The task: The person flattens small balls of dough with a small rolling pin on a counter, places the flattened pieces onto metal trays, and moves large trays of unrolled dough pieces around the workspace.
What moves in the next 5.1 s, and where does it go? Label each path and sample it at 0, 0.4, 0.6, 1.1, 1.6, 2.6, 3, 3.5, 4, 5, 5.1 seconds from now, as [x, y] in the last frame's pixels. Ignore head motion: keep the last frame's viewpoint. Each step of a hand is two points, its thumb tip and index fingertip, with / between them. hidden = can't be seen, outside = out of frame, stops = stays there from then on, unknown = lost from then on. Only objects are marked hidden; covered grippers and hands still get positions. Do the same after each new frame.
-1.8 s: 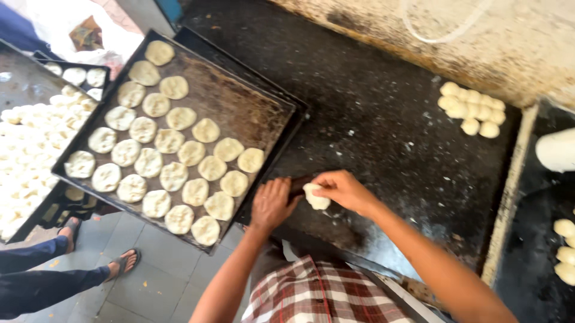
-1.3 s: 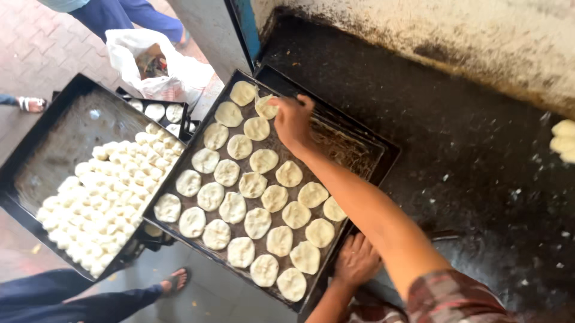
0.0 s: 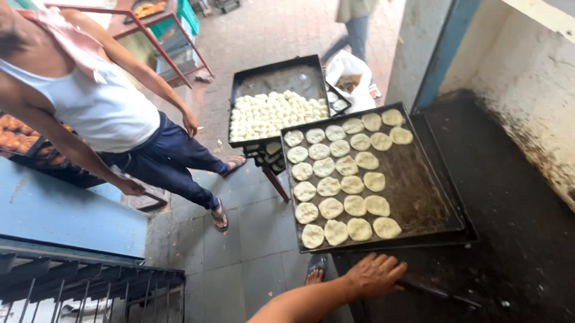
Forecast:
dark wooden rolling pin: [422, 285] [429, 289] [433, 282] [415, 293] [409, 288] [396, 297] [384, 295] [390, 299] [397, 303] [414, 306] [417, 305]
dough piece: outside outside outside outside outside outside [378, 230] [383, 169] stops
left hand: [401, 287]/[404, 261] [405, 292]/[409, 267] [410, 291]/[414, 267] [397, 295]/[406, 277] [396, 297]/[402, 270] [383, 305]/[385, 278] [382, 306]/[387, 280] [379, 315]/[386, 297] [386, 307]/[395, 282] [399, 308]/[403, 283] [401, 308]/[404, 282]

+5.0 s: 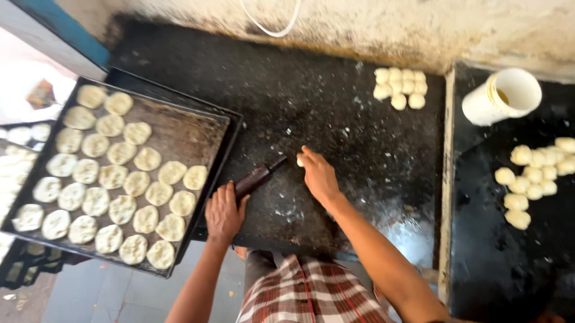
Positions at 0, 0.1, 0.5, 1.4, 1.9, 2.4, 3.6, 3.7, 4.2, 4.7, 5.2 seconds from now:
dark wooden rolling pin: [250, 182] [250, 179] [263, 178] [264, 181] [264, 182] [263, 187] [258, 176] [262, 176] [297, 182] [254, 187] [257, 190]
dough piece: [301, 161] [288, 179] [291, 184] [251, 192] [149, 136] [164, 138] stops
dough piece: [382, 92] [382, 92] [382, 92] [382, 92] [382, 92] [382, 92] [314, 179] [307, 188] [310, 182] [277, 190] [140, 109]
left hand: [247, 195]/[229, 181] [248, 193]/[230, 180] [266, 193]/[245, 182] [245, 199]/[228, 183] [248, 205]/[239, 187] [251, 203]/[243, 182] [257, 192]/[240, 177] [262, 190]/[244, 176] [294, 194]/[282, 169] [259, 196]/[243, 182] [262, 206]/[251, 193]
right hand: [305, 168]/[298, 155] [297, 179]/[290, 161] [297, 180]/[298, 165] [246, 187]/[244, 183] [158, 130]/[153, 134] [358, 98]/[360, 93] [291, 211]/[298, 176] [288, 222]/[297, 187] [326, 164]/[324, 152] [272, 185]/[271, 180] [144, 109]/[138, 104]

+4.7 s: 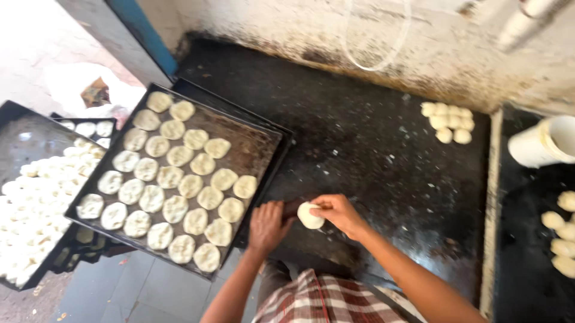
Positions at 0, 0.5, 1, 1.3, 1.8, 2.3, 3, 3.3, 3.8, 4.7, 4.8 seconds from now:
dark wooden rolling pin: [289, 209] [292, 212] [294, 215] [294, 213] [292, 199] [303, 205] [288, 205] [289, 207] [292, 211] [296, 207] [296, 203]
dough piece: [311, 215] [198, 119] stops
dough piece: [444, 135] [444, 135] [444, 135] [434, 139] [340, 190] [331, 221] [324, 216] [288, 216] [223, 125] stops
dough piece: [462, 136] [462, 136] [462, 136] [462, 136] [462, 136] [462, 136] [462, 136] [462, 136] [462, 136] [400, 162] [353, 195]
left hand: [293, 219]/[280, 202] [293, 229]/[284, 214] [285, 225]/[276, 205] [288, 224]/[277, 205] [292, 213]/[276, 199] [304, 219]/[287, 202] [287, 219]/[273, 203] [284, 218]/[270, 200] [288, 221]/[277, 203] stops
right hand: [308, 210]/[306, 204] [205, 121]/[200, 115] [410, 153]/[412, 144] [435, 148]/[436, 137] [351, 200]/[342, 189] [331, 235]/[334, 206] [331, 212]/[336, 201] [286, 204]/[281, 202] [243, 142]/[236, 143] [400, 179]/[402, 177] [366, 208]/[369, 207]

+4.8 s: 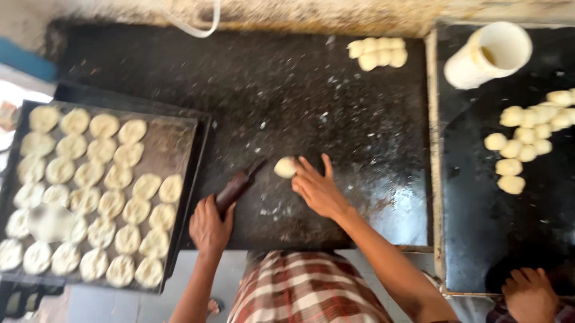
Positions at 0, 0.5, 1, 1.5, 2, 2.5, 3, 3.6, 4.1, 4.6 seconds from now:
dark wooden rolling pin: [232, 190] [229, 186] [258, 183] [226, 188] [242, 185] [240, 185] [239, 194] [233, 187] [252, 183] [262, 197]
dough piece: [287, 167] [262, 189] [270, 183] [266, 189] [140, 153] [154, 157] stops
dough piece: [356, 48] [356, 48] [356, 48] [356, 48] [356, 48] [356, 48] [329, 69] [276, 162] [275, 185] [275, 185]
left hand: [232, 206]/[213, 196] [233, 202]/[211, 194] [258, 195]/[240, 177] [230, 204]/[210, 191] [229, 204]/[216, 192] [233, 204]/[217, 185] [233, 206]/[216, 189] [232, 202]/[211, 188] [252, 197]/[233, 183] [257, 210]/[242, 192]
right hand: [300, 178]/[303, 176] [269, 186]/[262, 167] [280, 154]/[279, 151] [269, 184]/[272, 174] [151, 157]/[144, 154] [310, 80]/[311, 69] [335, 80]/[331, 63] [282, 175]/[275, 168] [284, 180]/[278, 159] [298, 168]/[299, 151]

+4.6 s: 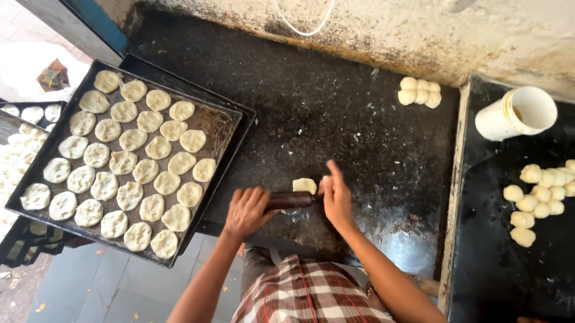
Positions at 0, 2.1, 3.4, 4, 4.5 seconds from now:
dark wooden rolling pin: [286, 200] [276, 183] [262, 170] [276, 180] [241, 181]
dough piece: [406, 97] hidden [288, 189] [289, 194] [277, 198]
left hand: [278, 211]/[269, 191] [276, 185]/[273, 165] [252, 190]/[242, 168] [272, 191]/[261, 168] [238, 199]/[222, 184]
right hand: [325, 180]/[328, 164] [354, 165]/[376, 148] [285, 202]/[285, 177] [304, 159]/[305, 155] [272, 197]/[273, 191]

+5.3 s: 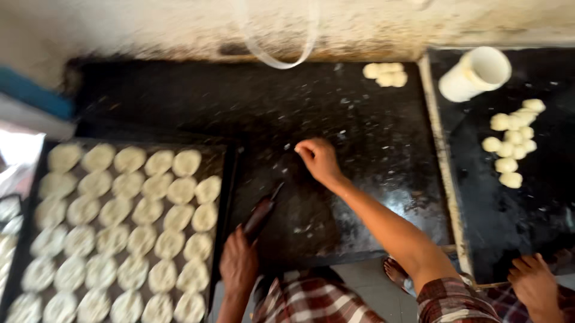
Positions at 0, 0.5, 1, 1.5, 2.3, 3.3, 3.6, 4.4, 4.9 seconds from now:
dark wooden rolling pin: [257, 218] [261, 226] [259, 218] [283, 209] [265, 210] [275, 201] [303, 171] hidden hidden
metal tray of flattened dough: [117, 235] [117, 235] [117, 235] [117, 235] [117, 235] [152, 205] [145, 212] [146, 200] [174, 189]
dough piece: [98, 158] [98, 158] [98, 158] [98, 158] [98, 158] [98, 158] [98, 158] [76, 146] [103, 133]
dough piece: [128, 185] [128, 185] [128, 185] [128, 185] [128, 185] [128, 185] [128, 185] [94, 160] [130, 147]
dough piece: [157, 186] [157, 186] [157, 186] [157, 186] [157, 186] [157, 186] [157, 186] [122, 148] [167, 143]
dough piece: [130, 159] [130, 159] [130, 159] [130, 159] [130, 159] [130, 159] [130, 159] [102, 133] [138, 127]
dough piece: [159, 162] [159, 162] [159, 162] [159, 162] [159, 162] [159, 162] [159, 162] [123, 126] [167, 126]
dough piece: [181, 190] [181, 190] [181, 190] [181, 190] [181, 190] [181, 190] [181, 190] [140, 144] [192, 146]
dough piece: [208, 189] [208, 189] [208, 189] [208, 189] [208, 189] [208, 189] [208, 189] [155, 137] [216, 148]
dough piece: [187, 162] [187, 162] [187, 162] [187, 162] [187, 162] [187, 162] [187, 162] [137, 118] [188, 126]
dough piece: [371, 71] [386, 93] [351, 156] [317, 219] [302, 210] [214, 148] [214, 148] [157, 108] [212, 127]
left hand: [255, 241]/[238, 224] [257, 252]/[241, 233] [258, 238]/[240, 225] [285, 223]/[266, 210] [266, 231]/[245, 215] [148, 273]/[146, 276] [140, 274]/[145, 270] outside outside
right hand: [300, 148]/[299, 146] [388, 102]/[382, 91] [319, 182]/[307, 172] [306, 229]/[306, 224] [295, 207]/[296, 203] [282, 197]/[288, 179] [267, 181]/[272, 159] [188, 215]/[182, 181] [242, 221]/[243, 207]

